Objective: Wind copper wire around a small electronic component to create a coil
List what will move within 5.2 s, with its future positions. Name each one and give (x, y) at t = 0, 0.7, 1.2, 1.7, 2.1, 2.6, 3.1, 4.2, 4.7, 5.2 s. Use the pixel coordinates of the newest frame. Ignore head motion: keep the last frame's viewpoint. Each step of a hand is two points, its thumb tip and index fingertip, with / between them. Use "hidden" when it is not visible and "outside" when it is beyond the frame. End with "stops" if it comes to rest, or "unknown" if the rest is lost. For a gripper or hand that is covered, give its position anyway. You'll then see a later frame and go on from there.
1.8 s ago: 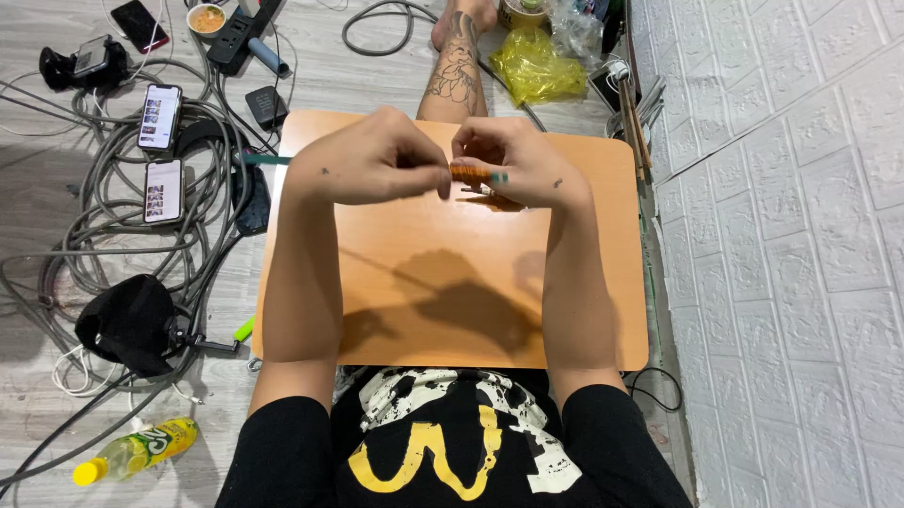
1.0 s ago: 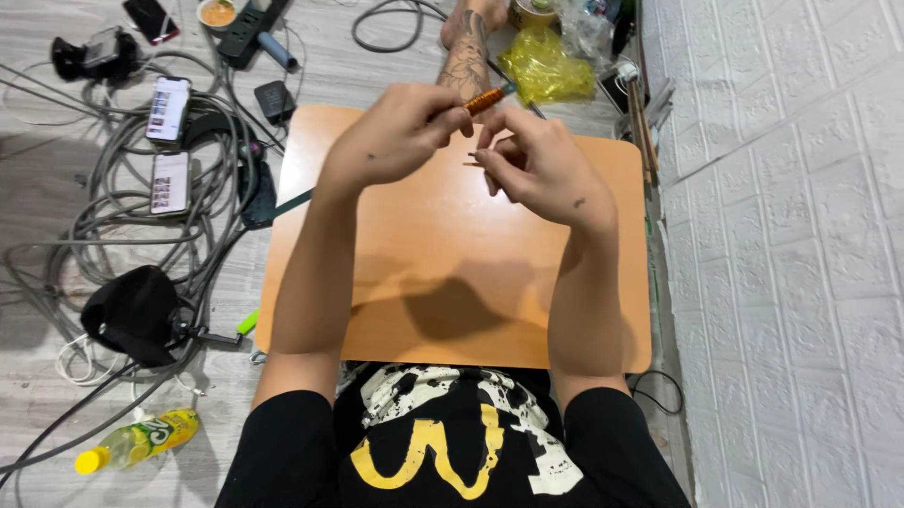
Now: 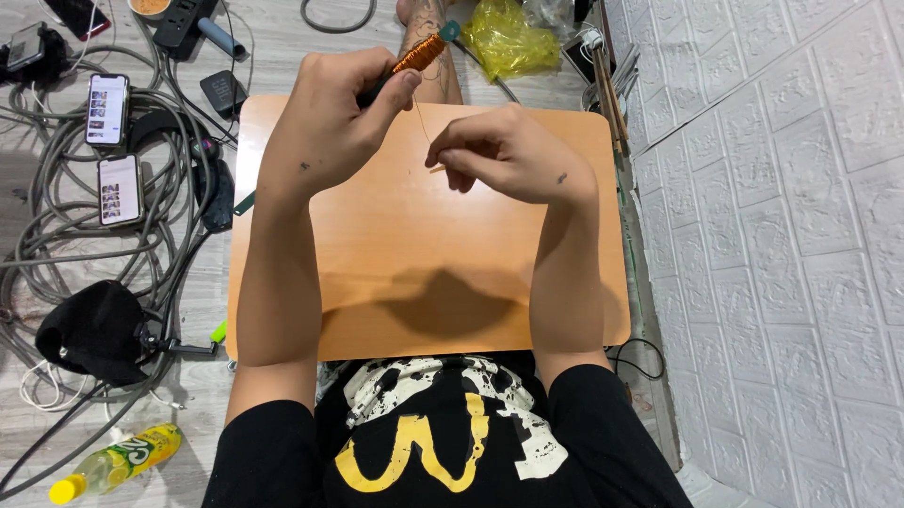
green hacksaw blade with copper coil: (415, 58) (456, 178) (432, 96) (457, 209) (432, 114) (457, 207) (415, 75) (426, 98) (420, 119) (435, 140)
left hand: (413, 73)/(393, 112) (433, 175)/(423, 208) (414, 108)/(406, 137) (432, 208)/(431, 233) (410, 127)/(422, 154) (433, 205)/(433, 233) (398, 91)/(408, 122) (408, 116)/(414, 145) (405, 135)/(402, 164) (415, 147)/(420, 174)
right hand: (443, 154)/(432, 168) (446, 148)/(436, 158) (451, 149)/(455, 156) (437, 154)/(441, 156) (451, 167)/(449, 168) (437, 159)/(437, 159) (438, 135)/(440, 125) (439, 171)/(452, 175) (434, 142)/(447, 140) (451, 150)/(452, 154)

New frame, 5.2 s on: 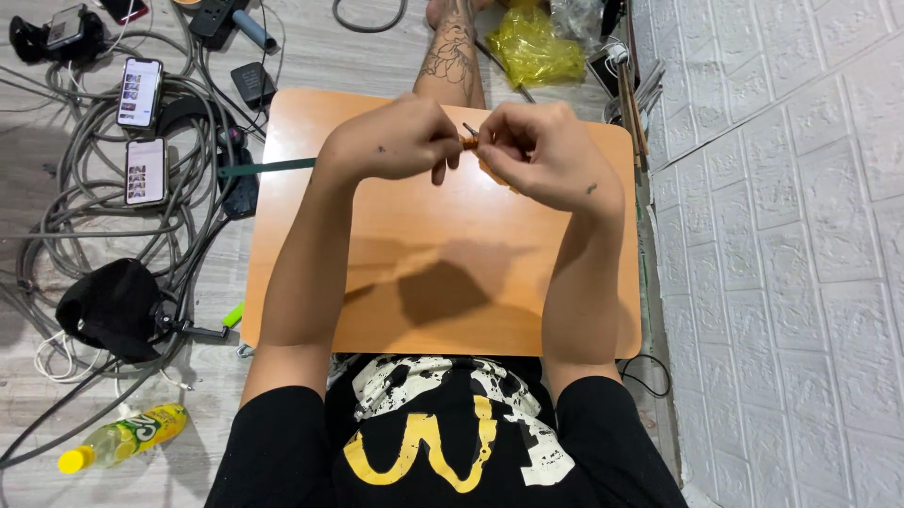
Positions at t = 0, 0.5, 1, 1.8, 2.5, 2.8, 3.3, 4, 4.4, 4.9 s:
green hacksaw blade with copper coil: (466, 143) (474, 170) (471, 115) (478, 225) (460, 315) (440, 231) (445, 264) (444, 256) (462, 288) (463, 252)
copper-wound motor armature: (490, 165) (490, 165) (497, 160) (507, 153) (522, 162) (508, 177) (500, 173) (501, 179) (487, 185) (484, 197)
left hand: (446, 148)/(448, 175) (456, 179)/(443, 204) (448, 125)/(440, 153) (460, 224)/(445, 248) (440, 308)/(429, 331) (424, 234)/(417, 255) (423, 264)/(410, 286) (427, 254)/(419, 274) (439, 284)/(422, 302) (440, 254)/(430, 277)
right hand: (483, 153)/(484, 157) (467, 151)/(476, 153) (479, 159)/(480, 163) (473, 176)/(467, 174) (454, 249)/(453, 245) (446, 286)/(443, 282) (455, 239)/(455, 234) (459, 256)/(459, 249) (454, 243)/(450, 238) (451, 263)/(447, 257)

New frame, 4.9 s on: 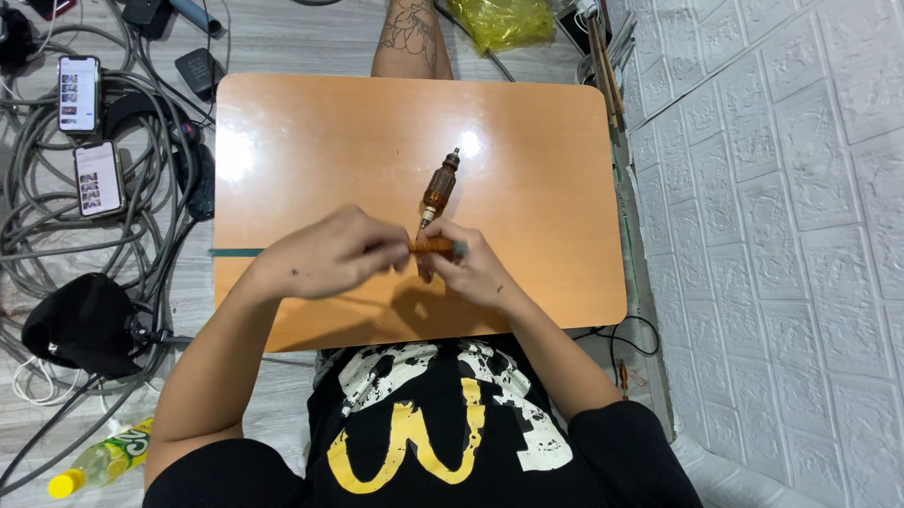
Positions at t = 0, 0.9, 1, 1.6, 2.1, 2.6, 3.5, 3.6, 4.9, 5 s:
green hacksaw blade with copper coil: (428, 246) (420, 275) (398, 233) (423, 291) (388, 193) (406, 267) (410, 184) (410, 177) (440, 77) (430, 51)
copper-wound motor armature: (439, 188) (415, 192) (408, 196) (380, 186) (374, 183) (371, 192) (386, 223) (384, 221) (414, 291) (433, 294)
left hand: (403, 250)/(397, 275) (395, 273)/(387, 296) (378, 233)/(381, 254) (400, 284)/(386, 310) (364, 199)/(360, 229) (387, 261)/(384, 286) (391, 192)/(387, 219) (392, 187)/(387, 213) (402, 98)/(411, 120) (397, 71)/(399, 103)
right hand: (420, 255)/(415, 250) (418, 210)/(416, 208) (416, 225)/(419, 224) (418, 208)/(416, 208) (407, 268)/(407, 266) (419, 231)/(416, 229) (422, 226)/(424, 223) (424, 222)/(424, 221) (452, 92)/(466, 100) (449, 116)/(459, 124)

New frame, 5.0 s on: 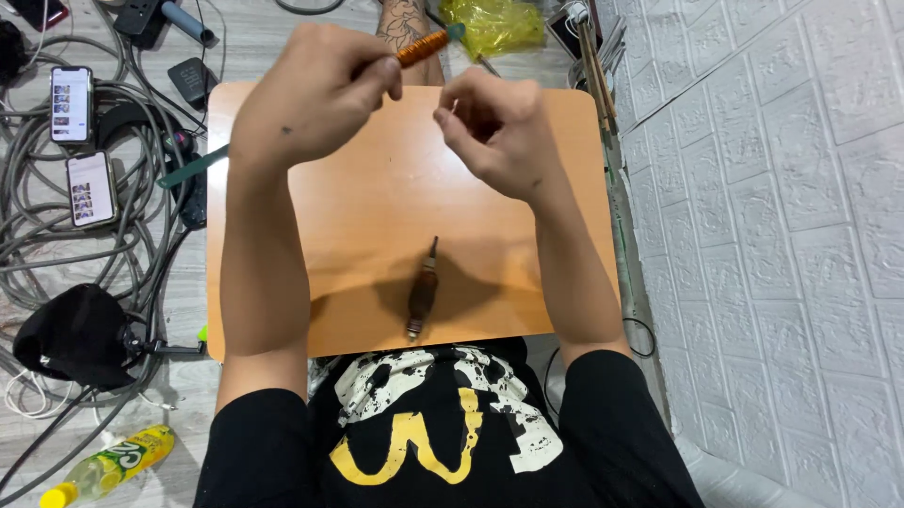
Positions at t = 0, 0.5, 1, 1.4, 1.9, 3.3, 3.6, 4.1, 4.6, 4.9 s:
green hacksaw blade with copper coil: (417, 51) (430, 113) (392, 24) (419, 134) (397, 118) (389, 153) (395, 115) (179, 220) (309, 59) (397, 169)
copper-wound motor armature: (422, 292) (488, 311) (460, 316) (439, 325) (444, 323) (453, 322) stops
left hand: (384, 71)/(387, 102) (388, 122)/(402, 154) (371, 44)/(381, 79) (393, 139)/(384, 170) (374, 126)/(364, 152) (364, 161)/(375, 183) (354, 125)/(372, 149) outside/(299, 30) (287, 88)/(319, 54) (382, 176)/(403, 174)
right hand: (436, 114)/(446, 122) (452, 47)/(461, 58) (436, 84)/(444, 91) (426, 60)/(434, 67) (404, 82)/(412, 88) (395, 99)/(410, 110) (443, 51)/(456, 72) (409, 75)/(397, 68) (424, 68)/(416, 76) (439, 54)/(427, 62)

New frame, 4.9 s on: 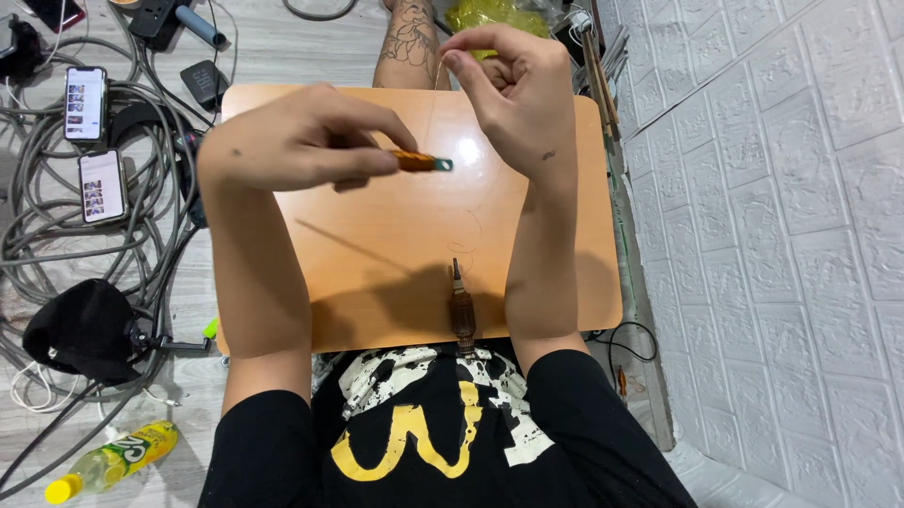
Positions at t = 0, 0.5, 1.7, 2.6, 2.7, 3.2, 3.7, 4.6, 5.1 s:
green hacksaw blade with copper coil: (411, 161) (421, 55) (443, 121) (389, 37) (373, 26) (418, 170) (412, 86) (436, 69) (433, 132)
left hand: (397, 167)/(416, 167) (408, 61)/(413, 62) (432, 114)/(427, 135) (370, 43)/(370, 77) (357, 30)/(357, 67) (409, 177)/(401, 183) (407, 99)/(411, 117) (432, 86)/(401, 134) (434, 142)/(386, 163)
right hand: (454, 51)/(442, 59) (434, 115)/(443, 125) (446, 126)/(433, 123) (438, 106)/(440, 117) (443, 103)/(430, 113) (418, 113)/(425, 108) (436, 134)/(441, 135) (467, 122)/(472, 121) (445, 133)/(460, 134)

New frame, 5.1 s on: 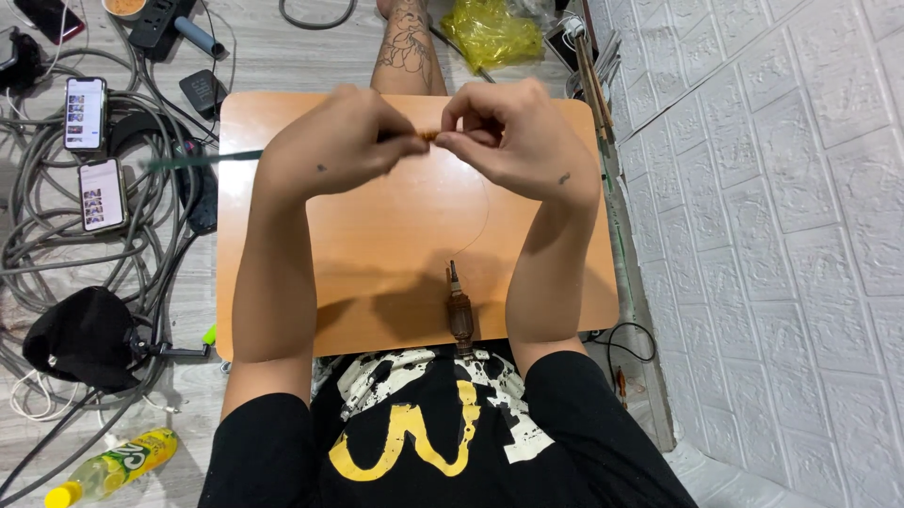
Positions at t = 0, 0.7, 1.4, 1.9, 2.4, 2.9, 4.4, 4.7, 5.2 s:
green hacksaw blade with copper coil: (427, 137) (432, 164) (426, 170) (415, 123) (410, 66) (413, 141) (382, 43) (415, 159) (387, 61)
left hand: (428, 146)/(381, 168) (415, 168)/(413, 188) (414, 179)/(369, 202) (398, 133)/(396, 160) (387, 82)/(383, 125) (400, 146)/(387, 173) (361, 71)/(366, 105) (395, 164)/(390, 190) (360, 85)/(361, 120)
right hand: (438, 137)/(453, 138) (428, 121)/(435, 125) (423, 91)/(436, 98) (412, 125)/(418, 118) (433, 117)/(445, 128) (416, 138)/(439, 143) (407, 96)/(418, 107) (407, 85)/(414, 93) (421, 119)/(426, 124)

